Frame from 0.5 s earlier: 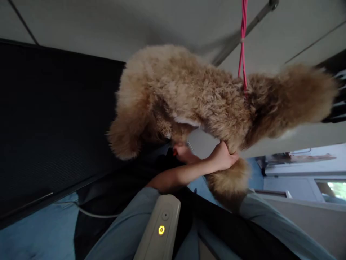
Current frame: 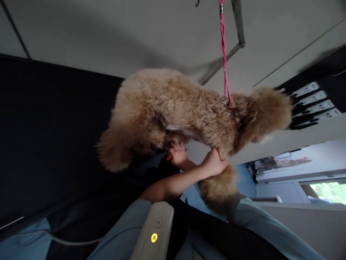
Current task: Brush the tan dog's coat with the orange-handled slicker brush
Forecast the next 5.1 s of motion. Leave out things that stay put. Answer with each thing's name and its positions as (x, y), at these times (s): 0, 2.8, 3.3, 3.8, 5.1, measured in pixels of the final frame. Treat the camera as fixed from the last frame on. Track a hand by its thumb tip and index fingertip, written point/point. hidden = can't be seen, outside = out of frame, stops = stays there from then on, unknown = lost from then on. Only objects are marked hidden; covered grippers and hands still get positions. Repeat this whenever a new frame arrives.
orange-handled slicker brush: (171, 152) hidden (153, 168) (130, 143) (125, 170)
tan curly-coated dog: (189, 112) (209, 121) (212, 130) (198, 125) (172, 100)
left hand: (225, 162)/(222, 156) (230, 163)/(225, 151) (214, 163)/(204, 148) (206, 166)/(193, 146) (135, 134)/(141, 135)

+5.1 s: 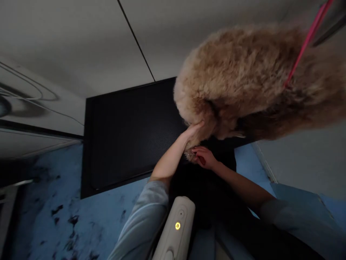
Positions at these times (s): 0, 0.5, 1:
orange-handled slicker brush: (195, 154) (223, 179) (231, 189)
tan curly-coated dog: (246, 79) (229, 82) (210, 85)
right hand: (193, 161)/(195, 162) (231, 192)/(227, 192) (240, 218)/(234, 206)

